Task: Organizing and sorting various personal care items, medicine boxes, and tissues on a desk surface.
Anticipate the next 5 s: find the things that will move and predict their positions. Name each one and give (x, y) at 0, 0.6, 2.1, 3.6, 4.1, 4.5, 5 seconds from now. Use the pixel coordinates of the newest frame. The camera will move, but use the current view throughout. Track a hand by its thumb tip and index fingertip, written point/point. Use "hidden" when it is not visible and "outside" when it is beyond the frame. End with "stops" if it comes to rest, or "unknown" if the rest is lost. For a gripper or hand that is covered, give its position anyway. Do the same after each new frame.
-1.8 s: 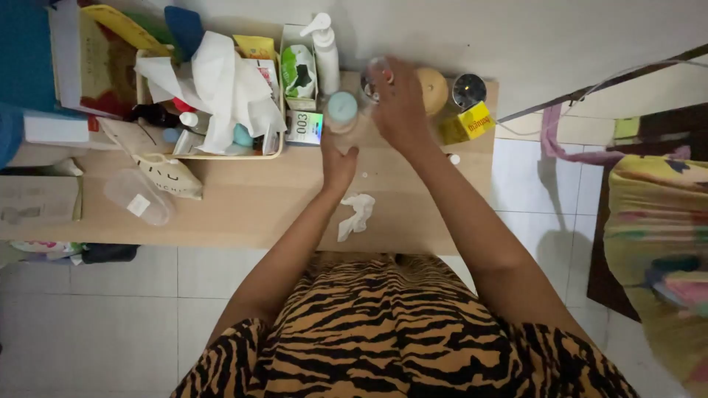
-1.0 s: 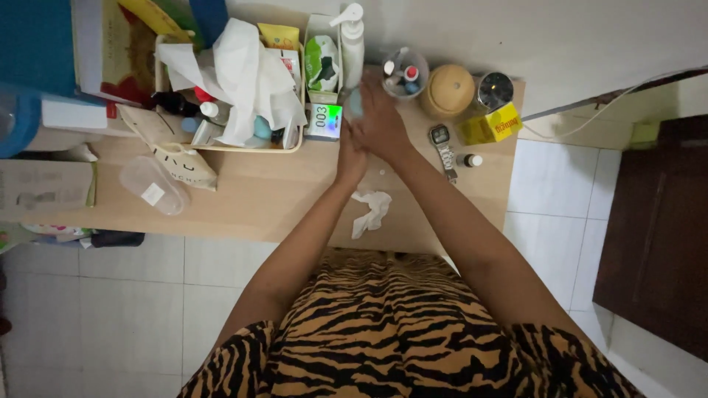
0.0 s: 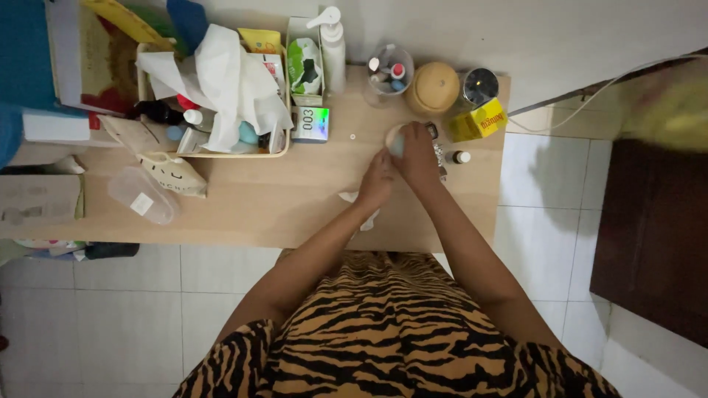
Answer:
crumpled white tissue: (363, 213) (360, 210) (351, 99) (346, 118) (351, 107) (334, 147) hidden
white pump bottle: (333, 52) (333, 52) (335, 38) (314, 28) (322, 40) (328, 48) (336, 50)
small green carton with flap lid: (305, 64) (305, 64) (302, 27) (286, 20) (287, 13) (290, 21) (299, 23)
left hand: (388, 180)/(383, 147) (354, 137)/(351, 143) (349, 38)/(322, 31) (312, 12)/(289, 4) (327, 34)/(303, 26) (330, 37)/(304, 31) (341, 44)/(317, 33)
right hand: (388, 153)/(402, 131) (366, 219)/(366, 212) (362, 115)/(359, 109) (347, 134)/(344, 126) (364, 134)/(350, 115) (343, 156)/(342, 146) (336, 112)/(334, 96)

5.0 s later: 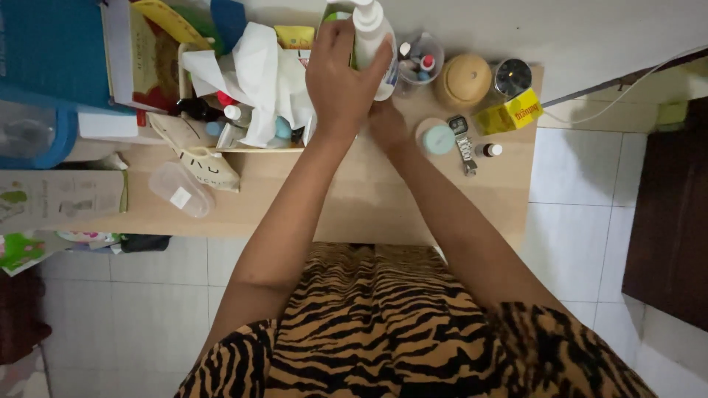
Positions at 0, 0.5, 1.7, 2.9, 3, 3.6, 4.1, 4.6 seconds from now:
crumpled white tissue: hidden hidden (382, 133) (378, 138) (378, 138) (394, 105) (392, 112) (386, 112)
white pump bottle: (374, 46) (376, 44) (390, 41) (370, 49) (374, 55) (381, 82) stops
small green carton with flap lid: (337, 21) (340, 16) (351, 31) (339, 33) (342, 36) (350, 76) stops
shiny white 003 box: (351, 123) (351, 123) (351, 123) (351, 123) (351, 123) (351, 123) (350, 117) (342, 141)
flat dark blue box: hidden hidden hidden hidden hidden hidden (344, 135) (345, 119)
left hand: (385, 40)/(361, 29) (389, 37)/(368, 27) (410, 48)/(387, 35) (387, 49)/(357, 30) (396, 57)/(344, 25) (367, 154)/(336, 144) (371, 130)/(330, 125) (358, 148)/(327, 137)
right hand: (366, 109)/(364, 93) (375, 108)/(374, 110) (382, 142)/(383, 148) (390, 149)/(384, 147) (387, 150)/(382, 141) (394, 120)/(394, 113) (400, 126)/(394, 116) (391, 126)/(388, 118)

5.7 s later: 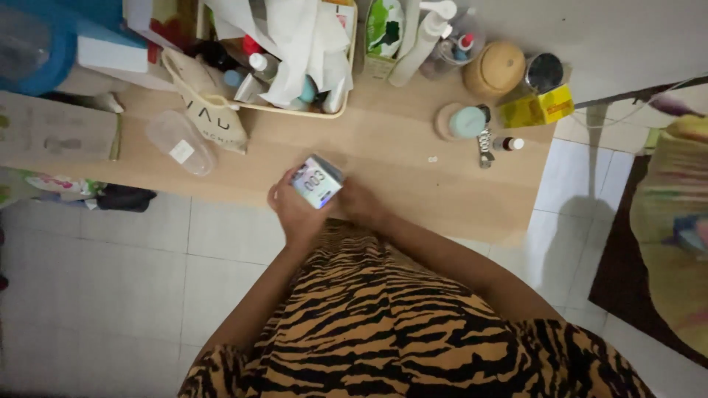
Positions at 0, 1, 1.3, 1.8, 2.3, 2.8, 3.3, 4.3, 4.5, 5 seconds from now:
round jar with teal lid: (461, 122) (461, 122) (461, 122) (461, 122) (461, 122) (461, 122) (471, 118) (468, 119) (448, 106) (428, 96)
crumpled white tissue: hidden (414, 163) (401, 175) (382, 192) (330, 193) stops
shiny white 003 box: (315, 182) (228, 210) (255, 200) (276, 194) (308, 175) (389, 140) (424, 107) (424, 107) (404, 119) (388, 139)
flat dark blue box: (331, 168) (254, 189) (281, 182) (301, 181) (330, 162) hidden hidden (427, 93) (422, 108) (422, 108)
left hand: (335, 203)/(296, 170) (249, 228)/(210, 198) (269, 223)/(237, 183) (285, 216)/(259, 177) (317, 198)/(291, 157) (400, 161)/(376, 123) (444, 119)/(406, 88) (443, 126)/(405, 98) (422, 136)/(386, 106) (397, 160)/(369, 125)
right hand: (330, 192)/(333, 179) (413, 168)/(413, 177) (267, 215)/(271, 205) (376, 208)/(379, 204) (333, 198)/(335, 195) (408, 162)/(406, 154) (444, 128)/(446, 120) (458, 132)/(483, 99) (442, 120)/(462, 87) (411, 111)/(450, 77)

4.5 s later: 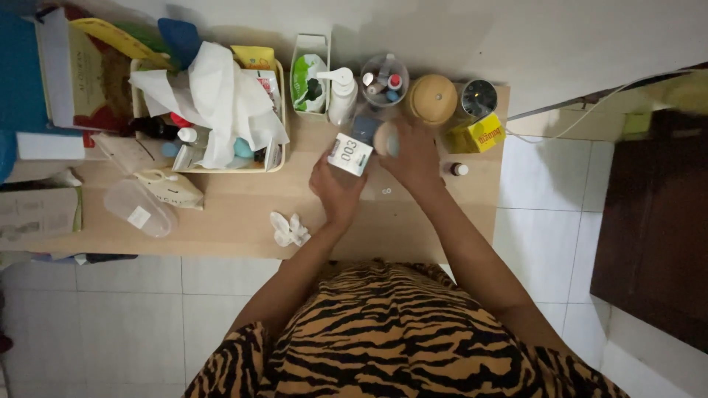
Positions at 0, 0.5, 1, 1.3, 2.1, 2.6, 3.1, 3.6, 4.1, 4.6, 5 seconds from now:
round jar with teal lid: (388, 139) (368, 131) stops
small green carton with flap lid: (311, 81) (311, 81) (311, 81) (312, 77) (315, 157) (250, 199) (249, 201) (235, 202) (235, 197) (238, 189) (242, 182)
shiny white 003 box: (350, 155) (340, 173) stops
left hand: (369, 169)/(329, 146) (351, 193)/(318, 164) (326, 147)/(303, 120) (308, 119)/(307, 112) (304, 217)/(258, 194) (232, 237)/(215, 223) (227, 243)/(213, 239) (199, 253)/(184, 247) (203, 244)/(199, 236) (195, 233)/(191, 231) (212, 231)/(181, 188)
right hand: (380, 155)/(395, 122) (352, 149)/(383, 113) (361, 155)/(387, 120) (353, 169)/(369, 140) (317, 206)/(339, 156) (245, 235)/(259, 197) (239, 242)/(234, 226) (238, 241)/(233, 237) (222, 234)/(226, 223) (238, 210)/(247, 183) (245, 201)/(245, 180)

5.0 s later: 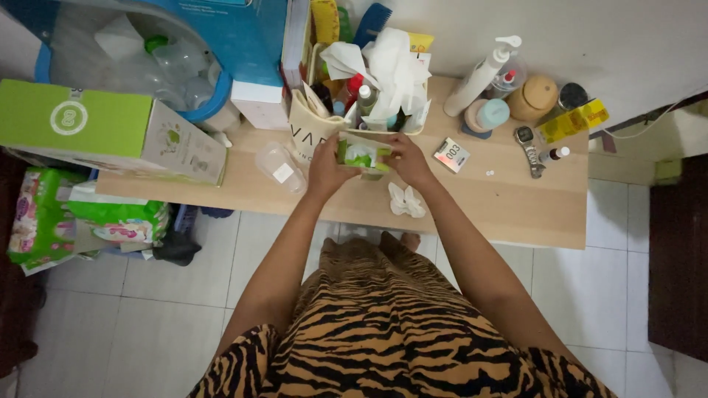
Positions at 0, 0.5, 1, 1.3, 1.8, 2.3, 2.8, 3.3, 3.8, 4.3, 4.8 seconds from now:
white pump bottle: (477, 81) (477, 81) (477, 81) (477, 81) (477, 81) (477, 81) (477, 81) (477, 81) (477, 81) (476, 71) (484, 58)
small green carton with flap lid: (364, 154) (361, 156) (362, 154) (362, 153) (362, 154) (365, 157) (367, 156) (394, 159) (459, 122) (461, 82) (467, 62)
left hand: (363, 172)/(341, 135) (364, 165)/(334, 142) (365, 168)/(339, 147) (365, 170)/(338, 149) (356, 169)/(350, 150) (357, 168)/(362, 160) (356, 169)/(363, 158) (369, 182)/(360, 139) (451, 165)/(428, 135) (471, 117)/(439, 105) (474, 91)/(444, 85)
right hand: (380, 159)/(383, 141) (378, 152)/(370, 140) (374, 159)/(369, 145) (374, 159)/(368, 147) (376, 169)/(364, 156) (375, 171)/(364, 158) (377, 168)/(369, 155) (416, 177)/(414, 139) (496, 111)/(503, 79) (485, 58)/(499, 43) (501, 44)/(501, 25)

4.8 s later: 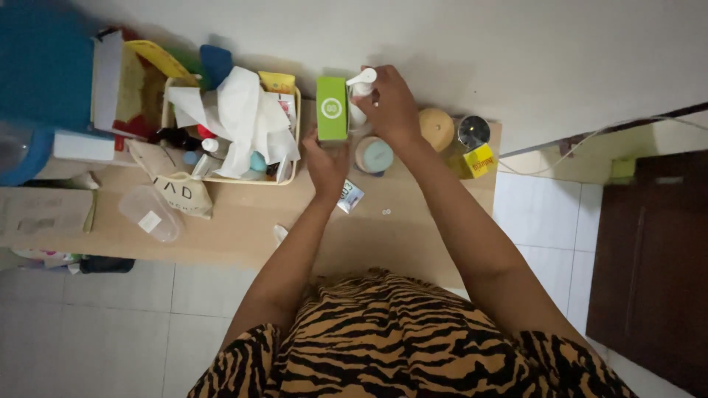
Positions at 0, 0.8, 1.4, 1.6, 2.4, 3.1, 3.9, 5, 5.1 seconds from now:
round jar with teal lid: (375, 155) (375, 155) (375, 155) (376, 154) (359, 144) stops
crumpled white tissue: (281, 233) (281, 233) (281, 233) (281, 233) (281, 233) (281, 233) (281, 233) (337, 208) (339, 202)
shiny white 003 box: (350, 196) (350, 196) (350, 196) (350, 196) (345, 193) (368, 184) (382, 148) stops
flat dark blue box: (372, 172) (372, 172) (372, 172) (370, 174) (347, 158) stops
left hand: (348, 138)/(317, 129) (341, 145)/(307, 121) (341, 168)/(315, 147) (348, 168)/(346, 144) (353, 207)/(331, 176) (360, 208)/(339, 168) (358, 181)/(342, 153) (288, 226)/(289, 216) (253, 221)/(254, 213)
right hand: (358, 97)/(359, 72) (437, 141)/(436, 113) (421, 164)/(427, 137) (370, 182)/(379, 149) (356, 162)/(382, 137) (378, 191)/(379, 183) (375, 168)/(382, 159) (332, 214)/(333, 212) (339, 208)/(342, 208)

